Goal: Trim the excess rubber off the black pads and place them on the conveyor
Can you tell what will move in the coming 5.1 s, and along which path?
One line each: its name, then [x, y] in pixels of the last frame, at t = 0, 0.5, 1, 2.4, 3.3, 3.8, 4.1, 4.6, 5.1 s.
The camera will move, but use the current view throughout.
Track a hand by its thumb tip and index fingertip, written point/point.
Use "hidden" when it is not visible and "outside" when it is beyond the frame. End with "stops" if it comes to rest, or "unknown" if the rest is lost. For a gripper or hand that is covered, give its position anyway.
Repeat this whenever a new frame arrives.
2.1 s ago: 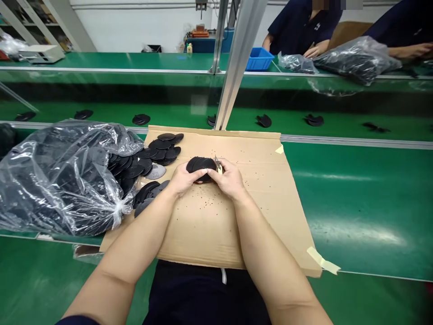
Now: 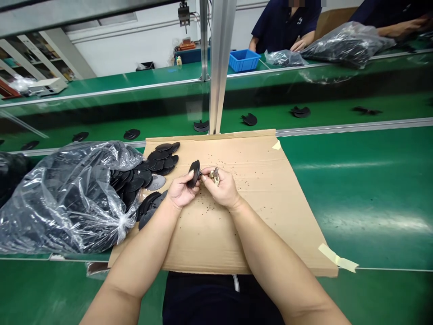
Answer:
yellow-handled cutters: [216, 175] [211, 182] [218, 168] [210, 182] [224, 168] [221, 170] [222, 167] [203, 174] [195, 181]
black curved rubber pad: [194, 173] [194, 175] [191, 169] [193, 177] [161, 146] [148, 132] stops
black curved rubber pad: [201, 126] [201, 126] [201, 126] [201, 126] [201, 126] [189, 122] [189, 116] [169, 180] [162, 176]
left hand: [195, 172]/[197, 170] [196, 170]/[199, 173] [197, 170]/[185, 164] [195, 172]/[196, 171] [162, 132]/[160, 120] [191, 127]/[187, 125] [188, 121]/[179, 106] [173, 165]/[171, 164] [177, 169]/[172, 163]
right hand: [203, 176]/[201, 174] [201, 179]/[195, 176] [204, 170]/[202, 166] [199, 179]/[195, 177] [213, 166]/[214, 162] [208, 170]/[216, 162] [210, 166]/[216, 163] [197, 178]/[198, 166] [192, 184]/[193, 172]

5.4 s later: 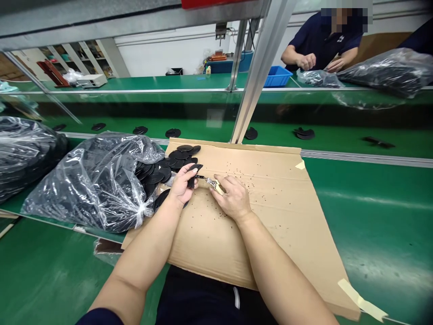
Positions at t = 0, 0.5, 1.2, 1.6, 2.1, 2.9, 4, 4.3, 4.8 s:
yellow-handled cutters: [214, 185] [213, 184] [226, 179] [211, 189] [209, 191] [207, 190] [179, 197] [178, 198] [212, 182]
black curved rubber pad: [194, 175] [194, 176] [198, 169] [195, 177] [197, 181] [197, 181] [161, 159] [166, 160] [185, 166]
flat dark oval piece: [181, 203] [181, 203] [181, 203] [181, 203] [181, 203] [181, 203] [181, 203] [180, 206] [203, 186]
left hand: [199, 170]/[194, 165] [199, 171]/[195, 168] [198, 168]/[195, 163] [197, 168]/[198, 167] [200, 171]/[201, 171] [199, 171]/[200, 171] [170, 161]/[166, 161] [174, 160]/[170, 162] [190, 168]/[188, 166]
right hand: [211, 187]/[213, 176] [218, 188]/[214, 177] [218, 182]/[220, 173] [209, 193]/[208, 181] [209, 194]/[207, 183] [212, 195]/[209, 190] [184, 200]/[178, 198] [182, 200]/[179, 198] [206, 184]/[202, 182]

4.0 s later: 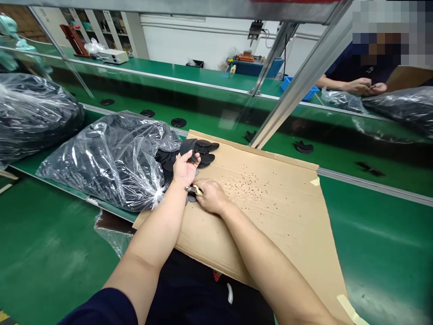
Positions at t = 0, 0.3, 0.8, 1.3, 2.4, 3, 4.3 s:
yellow-handled cutters: [194, 190] [192, 189] [232, 181] [247, 188] [252, 181] [250, 178] [254, 182]
black curved rubber pad: [189, 149] [194, 150] [212, 160] [231, 173] [244, 181] [246, 179] [227, 146]
flat dark oval piece: [191, 198] [191, 198] [221, 183] [233, 177] [237, 185] [237, 183] hidden
left hand: [193, 152]/[188, 152] [197, 152]/[191, 153] [211, 163]/[208, 160] [231, 176]/[230, 171] [239, 186]/[236, 179] [240, 185]/[234, 176] [222, 149]/[218, 140]
right hand: [198, 193]/[192, 190] [196, 193]/[193, 190] [225, 182]/[222, 179] [240, 186]/[240, 178] [241, 177]/[239, 178] [241, 176]/[239, 183] [245, 178]/[246, 174]

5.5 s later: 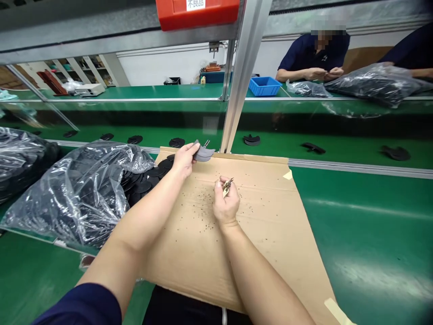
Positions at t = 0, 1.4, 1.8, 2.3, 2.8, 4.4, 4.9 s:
yellow-handled cutters: [227, 187] [203, 194] [209, 191] [195, 205] [198, 198] [168, 176] [164, 175]
black curved rubber pad: [202, 153] [175, 185] [177, 185] [188, 182] [185, 189] hidden hidden
left hand: [200, 143]/[197, 143] [187, 176]/[183, 171] [185, 177]/[182, 170] [191, 175]/[188, 175] [190, 179]/[192, 179] unknown
right hand: [218, 183]/[219, 179] [205, 196]/[201, 187] [202, 192]/[202, 188] [189, 206]/[185, 201] [196, 201]/[196, 193] [173, 179]/[169, 176] [170, 176]/[166, 175]

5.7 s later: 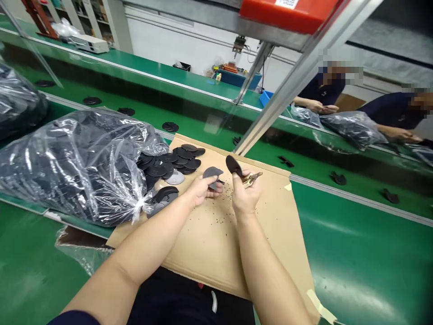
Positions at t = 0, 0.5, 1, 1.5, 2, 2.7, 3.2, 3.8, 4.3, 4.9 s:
yellow-handled cutters: [251, 179] [248, 186] [240, 185] [243, 184] [243, 185] [237, 189] [234, 191] [245, 186] [241, 185] [250, 184]
black curved rubber pad: [213, 176] [205, 171] [208, 176] [209, 179] [212, 181] [209, 178] [209, 179] [199, 130] [186, 128] [186, 128]
black curved rubber pad: [237, 141] [237, 141] [237, 141] [237, 141] [237, 141] [237, 141] [237, 141] [237, 141] [217, 138] [212, 150]
flat dark oval piece: [233, 166] [225, 184] [224, 182] [225, 185] [228, 187] hidden hidden hidden hidden hidden
left hand: [220, 175]/[219, 178] [224, 181]/[217, 175] [227, 183]/[221, 177] [229, 185]/[226, 177] [230, 187]/[227, 179] [214, 178]/[219, 179] [217, 179]/[219, 180] [212, 134]/[209, 120] [232, 137]/[222, 129] [223, 145]/[224, 144]
right hand: [235, 175]/[239, 175] [237, 184]/[238, 180] [230, 182]/[230, 182] [236, 179]/[232, 178] [234, 179]/[232, 189] [229, 186]/[227, 182] [228, 185]/[223, 182] [239, 181]/[238, 179] [236, 180]/[236, 178] [244, 177]/[240, 178]

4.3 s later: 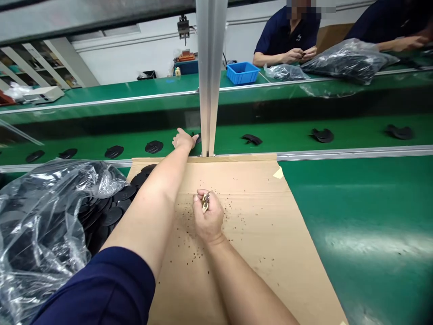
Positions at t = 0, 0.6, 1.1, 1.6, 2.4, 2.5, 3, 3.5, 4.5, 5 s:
yellow-handled cutters: [205, 201] [215, 195] [194, 203] [179, 212] [180, 212] [181, 212] [187, 207] [178, 218] [172, 230] [174, 231]
black curved rubber pad: [195, 137] [175, 169] [150, 216] [143, 214] [141, 217] [142, 217] [140, 210] [142, 219] [144, 235] [148, 234]
left hand: [196, 137]/[183, 132] [170, 160]/[173, 157] [160, 204]/[158, 193] [152, 202]/[156, 186] [151, 203]/[154, 188] [151, 204]/[155, 188] [154, 202]/[149, 191] [153, 192]/[155, 191] [161, 205]/[162, 204] [164, 208]/[165, 206]
right hand: [197, 197]/[197, 194] [203, 191]/[204, 190] [180, 210]/[188, 189] [176, 220]/[177, 200] [183, 218]/[177, 201] [184, 218]/[177, 202] [185, 215]/[181, 197] [177, 226]/[173, 206] [179, 241]/[164, 228] [184, 240]/[167, 232]

